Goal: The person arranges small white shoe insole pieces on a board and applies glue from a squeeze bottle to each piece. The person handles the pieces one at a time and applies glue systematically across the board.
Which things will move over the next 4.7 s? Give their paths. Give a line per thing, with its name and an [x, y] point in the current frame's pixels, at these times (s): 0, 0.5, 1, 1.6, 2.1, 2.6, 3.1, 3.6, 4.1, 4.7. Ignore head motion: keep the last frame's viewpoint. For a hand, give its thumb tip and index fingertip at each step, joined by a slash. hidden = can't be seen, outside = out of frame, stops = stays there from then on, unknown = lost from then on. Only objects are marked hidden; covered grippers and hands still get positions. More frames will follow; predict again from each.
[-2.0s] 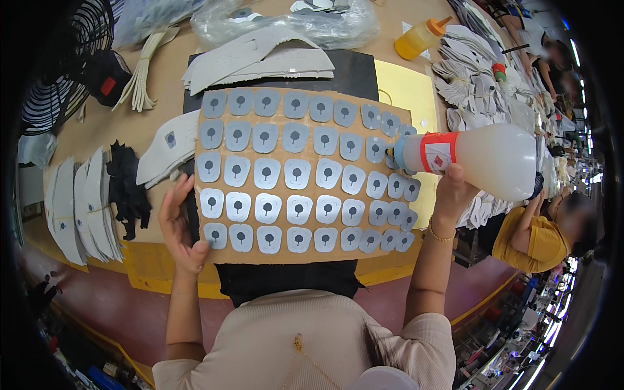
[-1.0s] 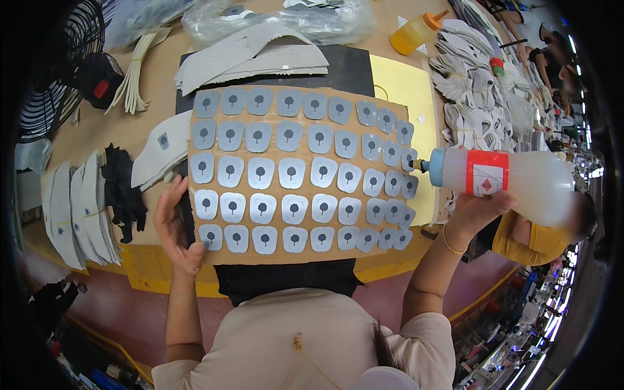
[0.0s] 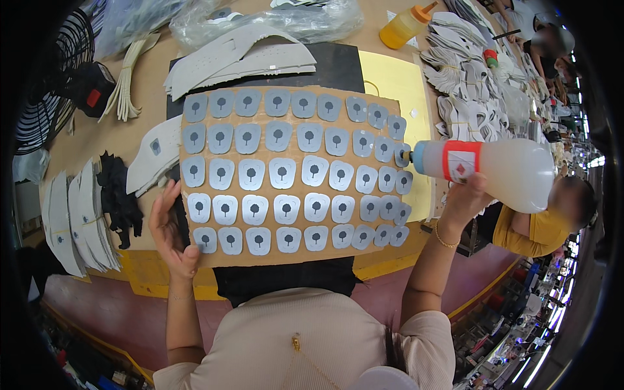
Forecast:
translucent glue bottle with red label and blue cap: [484, 167] [506, 174] [483, 148] [456, 135] [432, 124] [514, 145] [428, 102] [478, 116] [420, 106] [448, 132]
right hand: [478, 173]/[485, 154] [516, 192]/[507, 154] [490, 159]/[490, 130] [422, 143]/[439, 118] [400, 140]/[420, 114] [489, 147]/[515, 107] [405, 122]/[421, 89] [490, 154]/[487, 78] [402, 131]/[422, 87] [440, 164]/[445, 105]

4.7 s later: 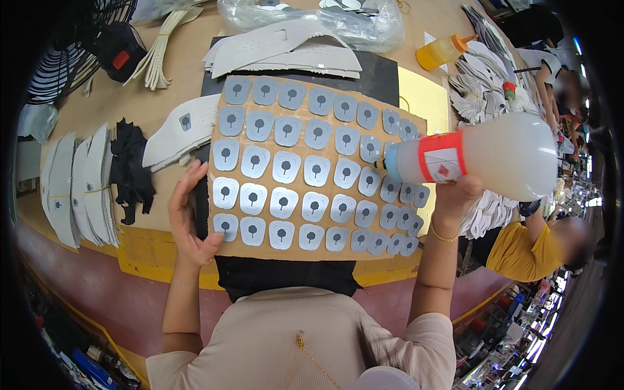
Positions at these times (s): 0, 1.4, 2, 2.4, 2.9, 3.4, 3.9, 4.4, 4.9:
translucent glue bottle with red label and blue cap: [472, 157] [459, 167] [531, 210] [499, 214] [457, 195] [503, 237] [458, 216] [492, 214] [450, 191]
right hand: [465, 184]/[471, 131] [432, 191]/[457, 146] [533, 253]/[551, 190] [508, 268]/[509, 186] [443, 219]/[463, 164] [513, 288]/[510, 201] [431, 249]/[455, 181] [498, 268]/[492, 182] [425, 230]/[447, 153]

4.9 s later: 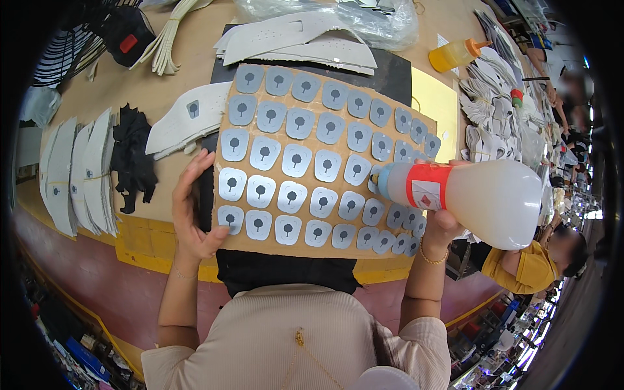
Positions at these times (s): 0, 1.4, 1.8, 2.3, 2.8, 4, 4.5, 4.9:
translucent glue bottle with red label and blue cap: [460, 194] [506, 213] [549, 262] [481, 203] [511, 228] [523, 263] [471, 234] [505, 252]
right hand: [435, 232]/[458, 156] [518, 237]/[512, 190] [532, 304]/[564, 241] [462, 218]/[488, 180] [508, 270]/[525, 202] [534, 301]/[536, 230] [440, 263]/[474, 204] [505, 301]/[525, 224]

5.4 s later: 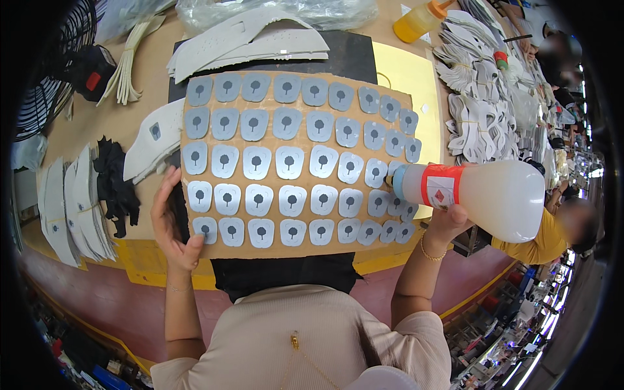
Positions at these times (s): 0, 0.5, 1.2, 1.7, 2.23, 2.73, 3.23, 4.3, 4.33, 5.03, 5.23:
translucent glue bottle with red label and blue cap: [470, 192] [504, 205] [471, 186] [535, 250] [477, 176] [526, 244] [477, 213] [474, 213] [478, 215] [470, 222] [468, 220]
right hand: [457, 216]/[478, 164] [515, 236]/[512, 176] [453, 202]/[478, 165] [523, 308]/[555, 215] [466, 187]/[489, 164] [525, 287]/[537, 216] [466, 235]/[485, 187] [456, 229]/[484, 193] [461, 232]/[486, 194] [452, 242]/[473, 196] [452, 236]/[476, 197]

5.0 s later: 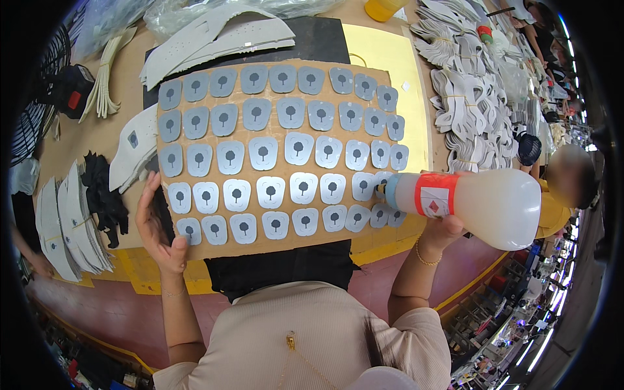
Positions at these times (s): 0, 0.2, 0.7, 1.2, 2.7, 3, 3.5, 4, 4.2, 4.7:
translucent glue bottle with red label and blue cap: [464, 200] [462, 198] [550, 285] [478, 201] [482, 233] [486, 231] [467, 213] [460, 214] [462, 213] [459, 236]
right hand: [445, 223]/[466, 173] [445, 216]/[469, 174] [531, 328]/[561, 264] [473, 223]/[484, 178] [473, 271]/[485, 203] [479, 278]/[492, 202] [450, 238]/[473, 187] [435, 235]/[466, 183] [439, 235]/[470, 184] [436, 288]/[467, 203]

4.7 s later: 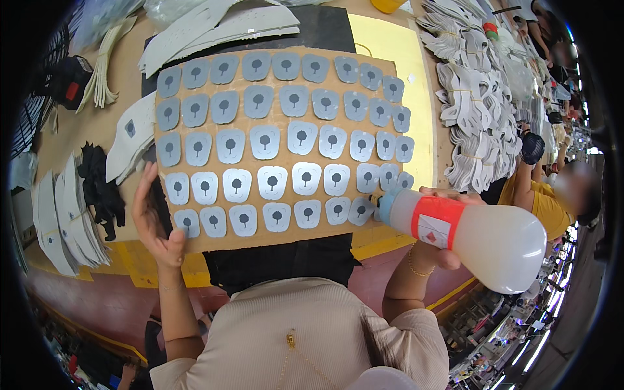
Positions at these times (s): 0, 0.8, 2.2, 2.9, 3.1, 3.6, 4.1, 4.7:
translucent glue bottle with red label and blue cap: [465, 232] [461, 217] [527, 224] [478, 234] [469, 231] [510, 271] [453, 264] [469, 251]
right hand: [441, 285]/[473, 199] [439, 271]/[468, 185] [529, 281]/[542, 189] [449, 230]/[469, 197] [433, 225]/[461, 195] [504, 288]/[517, 233] [418, 268]/[451, 226] [450, 251]/[465, 214]

